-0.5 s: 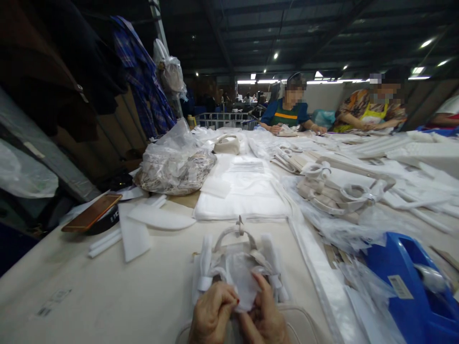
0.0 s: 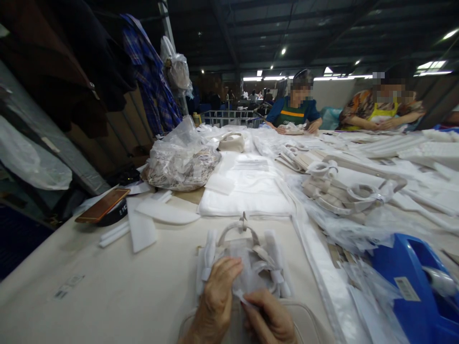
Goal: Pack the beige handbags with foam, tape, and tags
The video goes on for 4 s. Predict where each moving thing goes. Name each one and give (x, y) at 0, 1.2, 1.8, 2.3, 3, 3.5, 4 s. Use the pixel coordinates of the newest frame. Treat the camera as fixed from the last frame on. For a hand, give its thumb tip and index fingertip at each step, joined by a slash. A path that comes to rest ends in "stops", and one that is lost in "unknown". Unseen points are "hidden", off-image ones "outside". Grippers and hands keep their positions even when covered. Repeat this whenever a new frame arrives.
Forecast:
translucent white wrapping strip: (242, 277) (235, 297) (241, 282) (242, 279) (241, 288) (242, 298) (244, 318)
left hand: (224, 284)/(243, 269) (232, 287)/(239, 280) (232, 289)/(242, 281) (232, 293)/(240, 281) (231, 285)/(240, 282) (238, 304)/(246, 299) (239, 329)/(250, 323)
right hand: (246, 306)/(240, 306) (244, 292)/(232, 277) (249, 285)/(239, 275) (248, 288)/(237, 284) (245, 279)/(229, 260) (252, 277)/(243, 280) outside

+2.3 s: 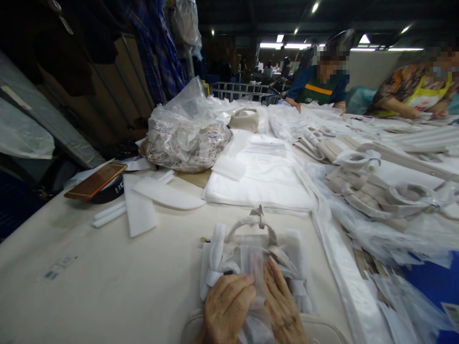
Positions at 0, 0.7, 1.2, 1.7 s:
translucent white wrapping strip: (256, 287) (255, 301) (258, 317) (260, 342)
left hand: (247, 311)/(255, 292) (248, 307)/(257, 298) (254, 328)/(262, 316) outside
right hand: (261, 296)/(247, 287) (257, 283)/(239, 259) (270, 290)/(259, 292) outside

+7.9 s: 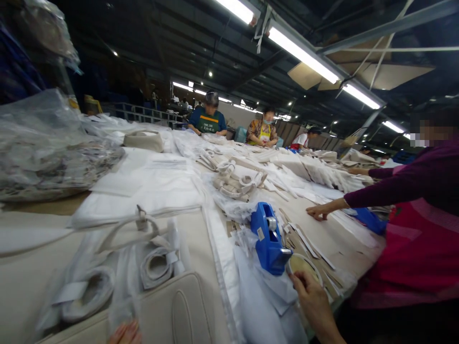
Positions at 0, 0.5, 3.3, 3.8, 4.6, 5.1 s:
translucent white wrapping strip: hidden (119, 311) hidden (117, 318) (131, 311) (125, 310)
right hand: (291, 275)/(293, 285) (166, 333)/outside (298, 278)/(293, 282) (193, 322)/outside (134, 282)/(133, 263) outside

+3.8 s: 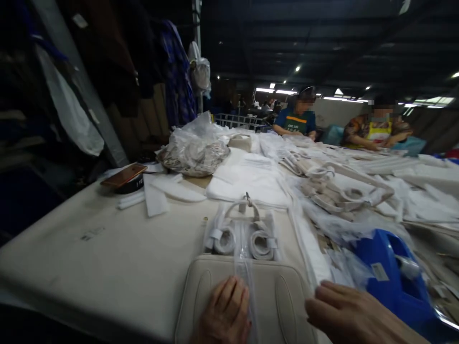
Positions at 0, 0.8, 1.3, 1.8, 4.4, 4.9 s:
brown hang tag with string: hidden hidden hidden hidden (441, 270) outside
left hand: (252, 315)/(253, 291) (241, 294)/(249, 289) (238, 308)/(247, 305) (220, 234)/(215, 225) unknown
right hand: (320, 312)/(327, 337) (247, 248)/(245, 233) (248, 325)/(239, 304) (279, 302)/(272, 286) (437, 263)/(434, 271) outside

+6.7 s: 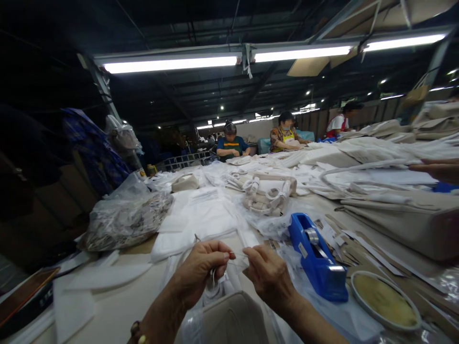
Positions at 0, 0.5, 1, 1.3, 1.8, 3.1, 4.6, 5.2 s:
brown hang tag with string: (247, 273) (253, 286) (267, 289) (264, 301) (250, 298) (240, 291) (224, 242) (231, 249)
left hand: (233, 257)/(233, 258) (245, 268)/(247, 269) (247, 278)/(247, 279) (249, 280)/(249, 281) (243, 279)/(244, 279) (238, 256)/(237, 255) unknown
right hand: (252, 263)/(241, 255) (257, 261)/(261, 264) (265, 267)/(269, 274) (268, 281)/(261, 285) (256, 294)/(241, 275) (262, 277)/(255, 284) (211, 231)/(212, 238) (205, 240)/(209, 246)

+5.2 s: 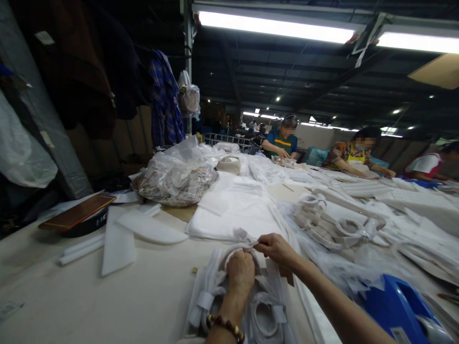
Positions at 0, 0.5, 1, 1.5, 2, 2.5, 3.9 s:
brown hang tag with string: (287, 274) (286, 272) (283, 267) (277, 253) (272, 261) (261, 292) (265, 315)
left hand: (252, 260)/(248, 260) (246, 257)/(250, 259) (246, 257)/(252, 260) (249, 261)/(255, 268) (254, 262)/(257, 270) (242, 257)/(247, 258) (264, 292)/(262, 280)
right hand: (255, 245)/(258, 255) (252, 245)/(256, 253) (258, 256)/(253, 260) (271, 243)/(268, 251) (267, 257)/(259, 253) (256, 287)/(259, 281) (262, 294)/(264, 294)

